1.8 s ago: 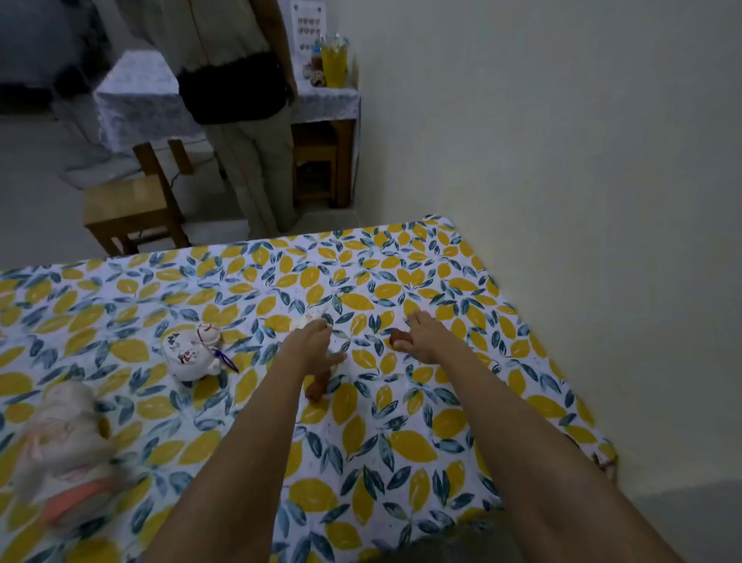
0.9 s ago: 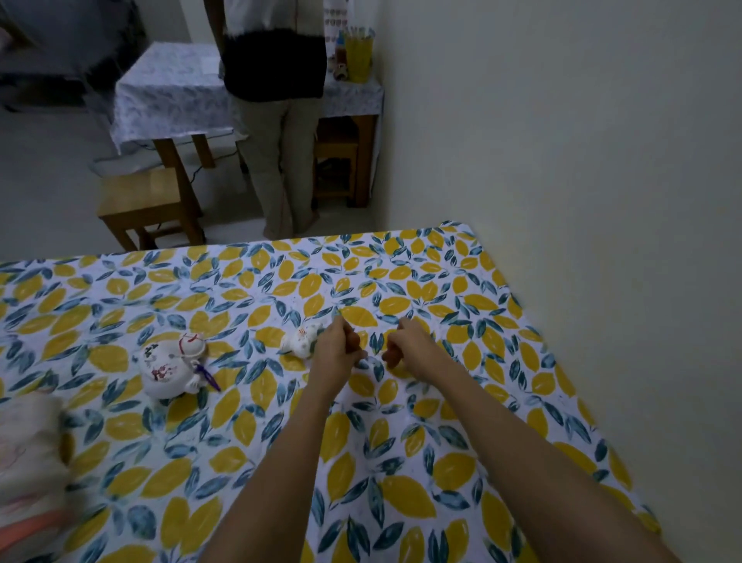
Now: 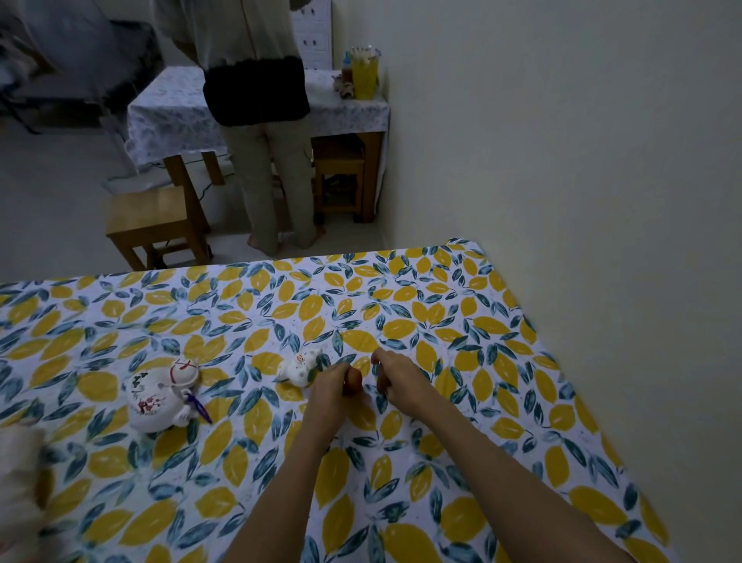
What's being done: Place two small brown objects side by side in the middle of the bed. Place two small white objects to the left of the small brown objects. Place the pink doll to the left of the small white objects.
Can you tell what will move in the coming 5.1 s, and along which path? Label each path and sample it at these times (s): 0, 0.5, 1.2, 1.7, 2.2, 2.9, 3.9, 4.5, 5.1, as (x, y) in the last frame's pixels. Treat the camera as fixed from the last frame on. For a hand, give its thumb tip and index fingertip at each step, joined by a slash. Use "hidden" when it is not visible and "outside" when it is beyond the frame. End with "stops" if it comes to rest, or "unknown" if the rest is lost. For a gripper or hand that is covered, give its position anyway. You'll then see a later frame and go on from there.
white cat figurine with purple tassel: (161, 396) (161, 396) (161, 396) (169, 407) (224, 391) (218, 398) stops
pink and white doll: (19, 492) (19, 492) (19, 492) (19, 492) (19, 492) (19, 492) (35, 504) (74, 380) (74, 387)
left hand: (352, 392)/(347, 390) (366, 396)/(350, 361) (186, 361)/(155, 345) (189, 377)/(162, 385) (223, 402)/(224, 380) (169, 398)/(136, 356) outside (34, 422)/(40, 376) (46, 423)/(32, 359)
right hand: (392, 381)/(376, 365) (390, 392)/(380, 349) (292, 371)/(284, 336) (294, 383)/(293, 348) (300, 395)/(293, 364) (250, 363)/(270, 325) outside/(37, 480) (16, 414)/(86, 364) (54, 410)/(127, 344)

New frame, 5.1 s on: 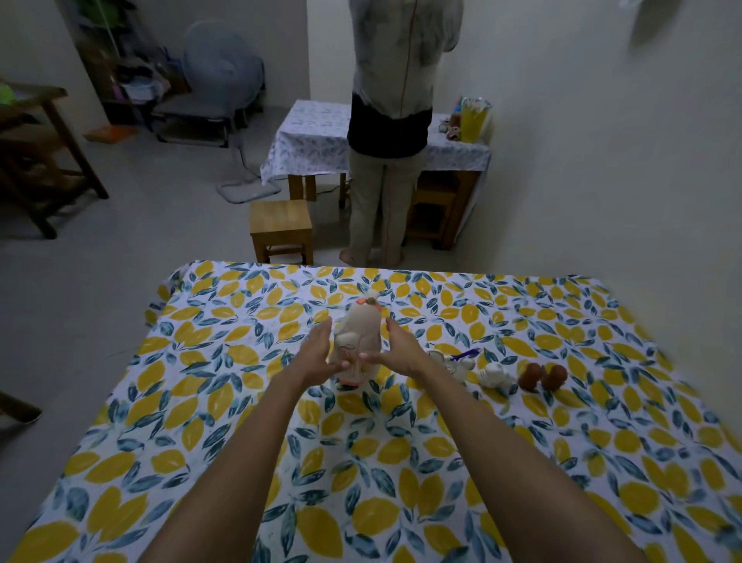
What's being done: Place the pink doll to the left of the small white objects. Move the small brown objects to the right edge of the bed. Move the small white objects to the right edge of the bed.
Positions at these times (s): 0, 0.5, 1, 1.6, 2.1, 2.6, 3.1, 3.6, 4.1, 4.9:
small brown wooden figurine: (531, 376) (531, 376) (531, 376) (622, 386) (711, 395) (724, 427) (713, 423) stops
small brown wooden figurine: (554, 377) (554, 377) (554, 377) (652, 405) outside outside stops
white cat figurine with purple tassel: (452, 368) (452, 368) (452, 368) (452, 368) (452, 368) (452, 368) (452, 368) (452, 368) (452, 368) (506, 339)
small white figurine: (496, 377) (496, 377) (496, 377) (496, 377) (496, 377) (496, 377) (496, 377) (496, 377) (496, 377) (556, 366)
left hand: (348, 362)/(328, 318) (444, 331)/(415, 282) (543, 371)/(524, 329) (538, 378)/(537, 374) (702, 401)/(709, 393) (713, 417)/(729, 421) (711, 421)/(726, 381) (587, 336)/(571, 296) (452, 376)/(433, 333) (489, 329)/(498, 322)
right hand: (361, 353)/(388, 317) (510, 353)/(528, 307) (576, 386)/(592, 349) (559, 382)/(555, 367) outside outside outside (634, 358)/(658, 332) (506, 383)/(515, 344) (562, 370)/(565, 366)

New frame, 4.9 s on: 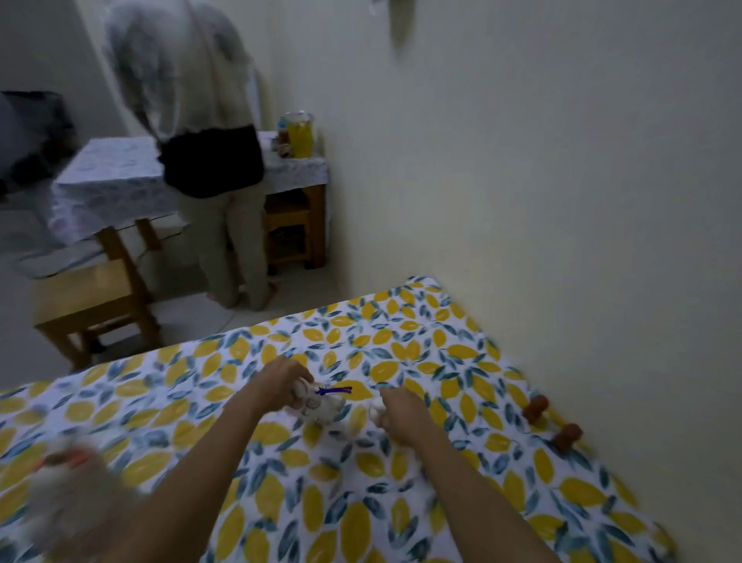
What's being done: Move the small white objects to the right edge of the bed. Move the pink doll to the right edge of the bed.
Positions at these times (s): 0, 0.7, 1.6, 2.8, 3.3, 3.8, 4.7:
white cat figurine with purple tassel: (317, 402) (477, 346) stops
small white figurine: (378, 412) (507, 360) (504, 378) stops
pink and white doll: (77, 499) (77, 499) (77, 499) (77, 499) (86, 503) (221, 370) (450, 283)
left hand: (293, 398)/(307, 381) (461, 341)/(472, 333) (465, 336)/(470, 298) (39, 521)/outside outside/(49, 493) (208, 421)/(209, 358) (432, 300)/(436, 275)
right hand: (385, 414)/(387, 408) (500, 371)/(509, 367) (495, 356)/(511, 352) (141, 508)/(169, 412) (61, 551)/(115, 467) (193, 403)/(240, 361) (437, 284)/(462, 283)

